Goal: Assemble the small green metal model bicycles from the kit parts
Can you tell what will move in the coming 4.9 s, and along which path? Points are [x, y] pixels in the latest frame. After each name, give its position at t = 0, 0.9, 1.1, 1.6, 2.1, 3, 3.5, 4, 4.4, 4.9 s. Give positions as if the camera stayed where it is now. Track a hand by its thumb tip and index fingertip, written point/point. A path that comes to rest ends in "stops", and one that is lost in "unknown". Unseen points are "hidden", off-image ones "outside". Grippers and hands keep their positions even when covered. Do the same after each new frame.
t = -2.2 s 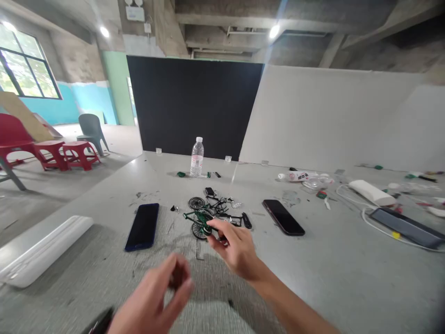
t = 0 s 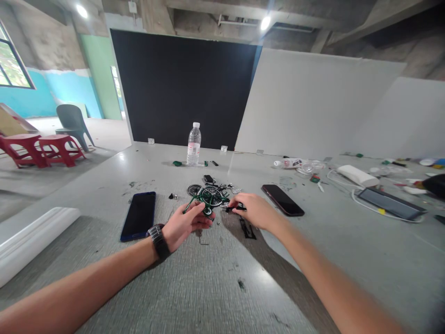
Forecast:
green model bicycle frame with wheel: [208, 198] [209, 198] [208, 197] [205, 194] [191, 177] [181, 166] [194, 185] [198, 189] stops
left hand: [207, 203]/[205, 210] [206, 201]/[208, 210] [203, 199]/[209, 205] [199, 195]/[207, 201] [181, 174]/[190, 184] [169, 164]/[182, 173] [186, 185]/[189, 195] [189, 188]/[194, 198] stops
right hand: [235, 209]/[231, 209] [225, 210]/[223, 208] [226, 210]/[221, 209] [233, 204]/[225, 202] [235, 199]/[229, 199] [202, 230]/[196, 227] [243, 196]/[236, 193] [232, 184]/[227, 183] [228, 184]/[226, 185] [229, 187]/[230, 196]

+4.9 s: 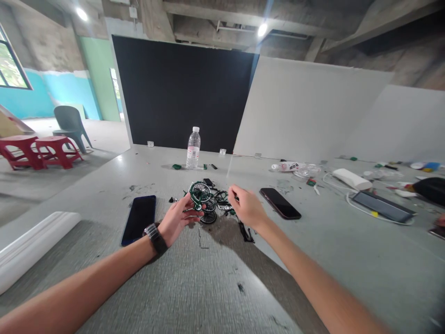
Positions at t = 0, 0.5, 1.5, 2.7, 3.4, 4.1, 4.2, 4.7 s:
left hand: [193, 193]/[196, 203] [194, 192]/[200, 203] [197, 196]/[201, 203] [203, 203]/[204, 206] [204, 208]/[203, 202] stops
right hand: [229, 191]/[229, 200] [216, 206]/[208, 205] [208, 210]/[208, 210] [208, 208]/[209, 207] [209, 210]/[209, 208] [207, 213]/[207, 215] [208, 214]/[207, 215] [207, 217]/[205, 216]

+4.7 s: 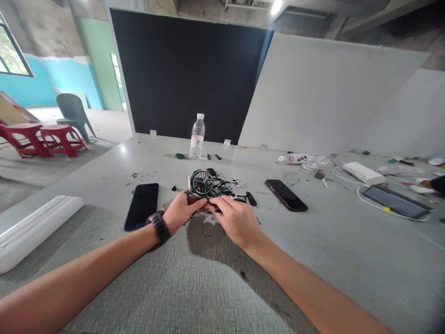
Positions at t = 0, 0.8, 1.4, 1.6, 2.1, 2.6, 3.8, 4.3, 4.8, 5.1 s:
left hand: [211, 200]/[208, 196] [211, 201]/[210, 201] [212, 201]/[210, 207] [212, 201]/[209, 207] [210, 198]/[210, 202] stops
right hand: [211, 206]/[209, 205] [211, 206]/[208, 205] [210, 206]/[211, 206] [211, 207]/[211, 206] [246, 175]/[233, 181] [233, 187]/[230, 191] [235, 205]/[228, 208] [233, 204]/[226, 206] stops

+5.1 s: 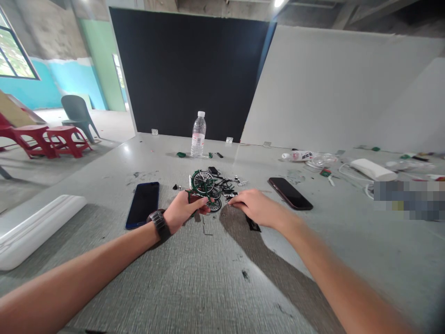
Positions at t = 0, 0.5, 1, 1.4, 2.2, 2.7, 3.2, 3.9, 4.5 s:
green model bicycle frame with wheel: [202, 185] [202, 185] [203, 186] [204, 188] [206, 192] stops
left hand: [210, 198]/[211, 202] [210, 199]/[211, 201] [210, 201]/[210, 202] [211, 203]/[209, 204] [212, 207]/[209, 207] stops
right hand: [234, 203]/[225, 208] [233, 196]/[223, 200] [222, 201]/[211, 202] [224, 207]/[215, 209] [223, 206]/[215, 210] [217, 200]/[213, 197] [221, 198]/[209, 191] [218, 202]/[212, 199] [219, 202]/[211, 195]

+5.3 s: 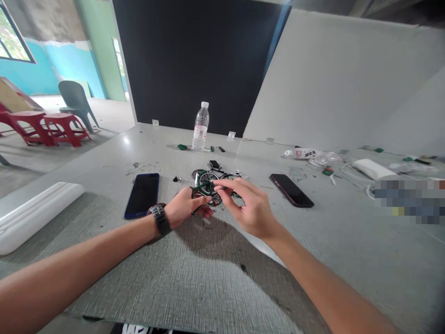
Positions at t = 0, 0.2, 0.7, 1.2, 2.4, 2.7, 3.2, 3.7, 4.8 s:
green model bicycle frame with wheel: [207, 186] [207, 186] [208, 185] [207, 186] [208, 179] [209, 180] [213, 181] [214, 178] [211, 176]
left hand: [216, 198]/[214, 200] [216, 198]/[214, 203] [216, 194]/[215, 200] [216, 193]/[215, 200] [219, 194]/[213, 207] [219, 200]/[205, 216] [217, 201]/[213, 211] [220, 201]/[213, 218] [213, 196]/[201, 213]
right hand: [223, 193]/[214, 186] [220, 194]/[216, 186] [222, 194]/[217, 194] [221, 193]/[219, 196] [218, 197]/[219, 199] [218, 198]/[218, 200] [224, 187]/[229, 191] [226, 185]/[233, 191] [216, 196]/[221, 199]

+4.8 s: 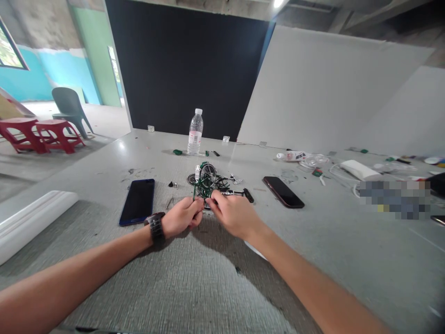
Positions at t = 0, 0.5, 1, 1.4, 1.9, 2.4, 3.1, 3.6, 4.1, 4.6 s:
green model bicycle frame with wheel: [204, 180] [203, 178] [203, 178] [206, 179] [207, 180] [210, 183] [206, 190] [206, 193] [202, 190] [201, 188]
left hand: [207, 200]/[196, 217] [206, 199]/[195, 216] [206, 199]/[196, 218] [207, 200]/[196, 218] [209, 203]/[200, 218] [211, 202]/[200, 224] [210, 196]/[205, 203] [214, 206]/[206, 208] [210, 202]/[204, 204] [209, 199]/[202, 204]
right hand: [210, 199]/[215, 202] [209, 200]/[214, 203] [209, 200]/[213, 202] [219, 191]/[220, 192] [213, 195]/[216, 197] [218, 191]/[219, 195] [219, 188]/[223, 192] [226, 186]/[230, 194] [221, 188]/[227, 205] [238, 181]/[241, 189]

